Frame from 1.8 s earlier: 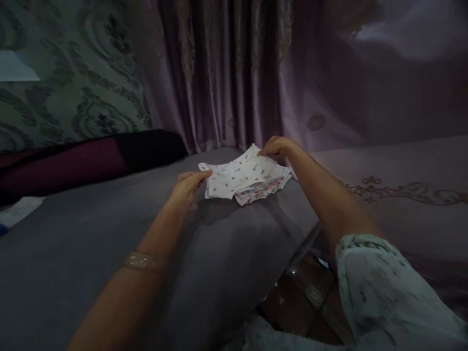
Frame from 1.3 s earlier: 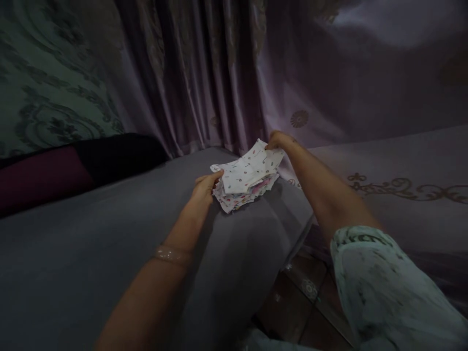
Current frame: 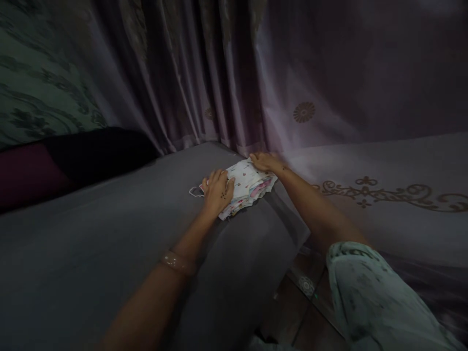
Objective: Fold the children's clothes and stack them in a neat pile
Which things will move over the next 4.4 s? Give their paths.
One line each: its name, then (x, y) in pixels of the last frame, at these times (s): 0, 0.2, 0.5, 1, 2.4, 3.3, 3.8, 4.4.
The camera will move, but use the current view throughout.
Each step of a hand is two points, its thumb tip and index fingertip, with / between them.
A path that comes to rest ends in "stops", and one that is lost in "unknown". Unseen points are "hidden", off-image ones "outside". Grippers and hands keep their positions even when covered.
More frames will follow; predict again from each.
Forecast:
folded white garment with small prints: (244, 179) (245, 179) (242, 179) (187, 195) stops
left hand: (232, 180)/(230, 173) (239, 185)/(231, 176) (236, 188)/(228, 178) (200, 190)/(197, 185) (136, 219)/(142, 211) unknown
right hand: (250, 155)/(252, 159) (247, 158)/(248, 159) (245, 162)/(247, 161) (233, 169)/(234, 166) (170, 223)/(157, 213) (141, 263)/(138, 244) (139, 264)/(136, 245) (8, 255)/outside

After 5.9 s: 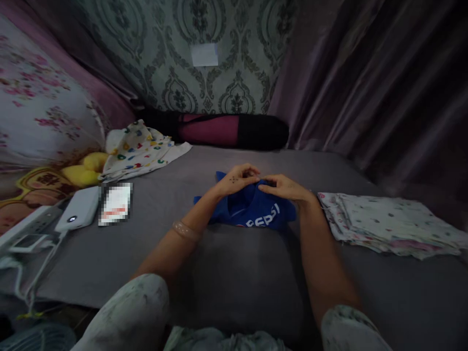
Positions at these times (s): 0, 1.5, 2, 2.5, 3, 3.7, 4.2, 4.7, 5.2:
blue Pepsi T-shirt: (249, 208) (242, 194) (245, 207) (244, 207) (243, 186) (245, 144) (243, 148) (247, 144) (249, 145)
left hand: (260, 180)/(260, 175) (194, 163)/(196, 160) (216, 182)/(213, 184) (213, 180)/(210, 183) (207, 141)/(208, 143) (200, 87)/(201, 92) (198, 75)/(200, 78) unknown
right hand: (258, 189)/(253, 185) (273, 175)/(278, 172) (263, 183)/(264, 181) (266, 179)/(264, 180) (278, 151)/(278, 152) (294, 96)/(295, 97) (298, 81)/(298, 88) (301, 89)/(298, 92) (328, 75)/(315, 79)

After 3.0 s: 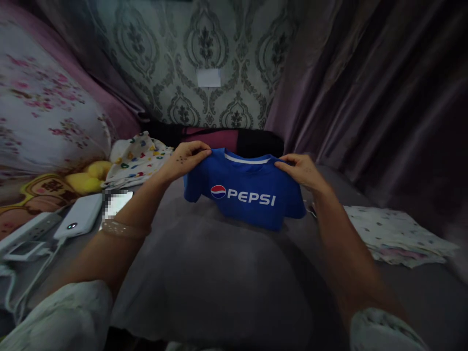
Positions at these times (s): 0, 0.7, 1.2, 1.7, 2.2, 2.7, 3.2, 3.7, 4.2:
blue Pepsi T-shirt: (243, 194) (245, 156) (244, 159) (247, 156) (249, 157) (244, 189) (242, 238) (240, 236) (236, 218)
left hand: (212, 153)/(212, 155) (208, 107)/(208, 112) (207, 98)/(207, 99) unknown
right hand: (275, 163)/(275, 164) (287, 117)/(288, 118) (290, 105)/(291, 110) (293, 112)/(291, 113) (313, 104)/(304, 106) (336, 102)/(324, 103) (266, 181)/(266, 183) (262, 183)/(262, 184) (258, 173)/(257, 175)

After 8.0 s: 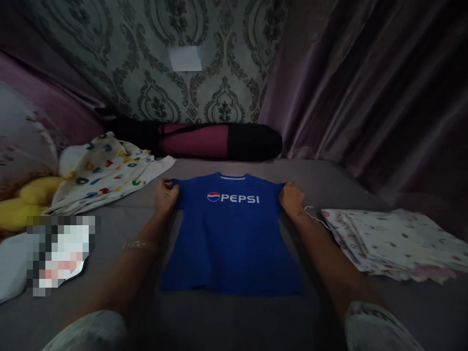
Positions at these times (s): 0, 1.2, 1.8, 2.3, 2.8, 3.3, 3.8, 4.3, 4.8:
left hand: (178, 187)/(172, 180) (170, 242)/(166, 231) (174, 282)/(179, 253) unknown
right hand: (285, 189)/(286, 184) (289, 249)/(285, 246) (294, 279)/(283, 256) (293, 274)/(286, 255) (299, 281)/(281, 265) (302, 293)/(282, 291) (257, 246)/(249, 242) (228, 219)/(232, 206) (262, 213)/(266, 202)

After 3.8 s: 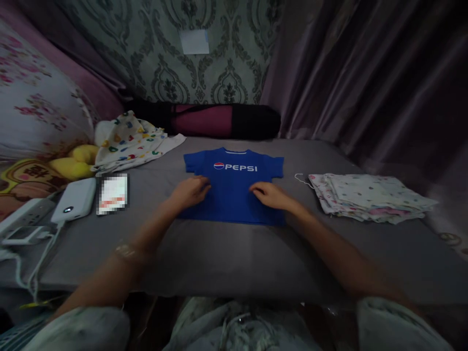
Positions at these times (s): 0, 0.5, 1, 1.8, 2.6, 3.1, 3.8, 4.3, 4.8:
right hand: (253, 193)/(247, 193) (231, 179)/(234, 172) (260, 177)/(263, 170) (251, 221)/(247, 207) (268, 222)/(265, 211) (240, 181)/(244, 173) (244, 156)/(249, 152) (247, 155)/(250, 150) (280, 191)/(277, 198)

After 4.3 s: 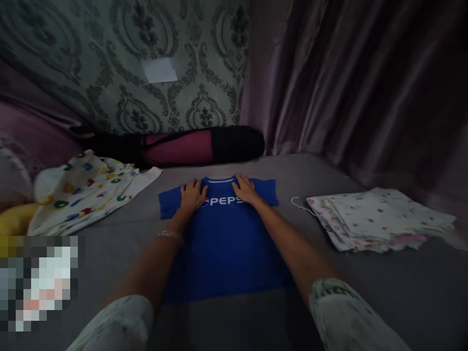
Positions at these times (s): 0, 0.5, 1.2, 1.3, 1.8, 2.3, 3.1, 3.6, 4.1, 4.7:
left hand: (206, 186)/(202, 180) (204, 185)/(204, 186) (267, 197)/(269, 197) (281, 200)/(278, 198) (277, 192)/(272, 190) (276, 189)/(276, 190) (247, 176)/(248, 177) (233, 188)/(227, 178) (236, 193)/(237, 183) (234, 193)/(235, 179)
right hand: (234, 183)/(236, 176) (278, 224)/(276, 233) (272, 245)/(279, 256) (273, 253)/(283, 261) (274, 261)/(284, 265) (274, 260)/(282, 268) (270, 260)/(265, 248) (263, 275)/(249, 258) (257, 235)/(252, 219) (244, 230)/(247, 212)

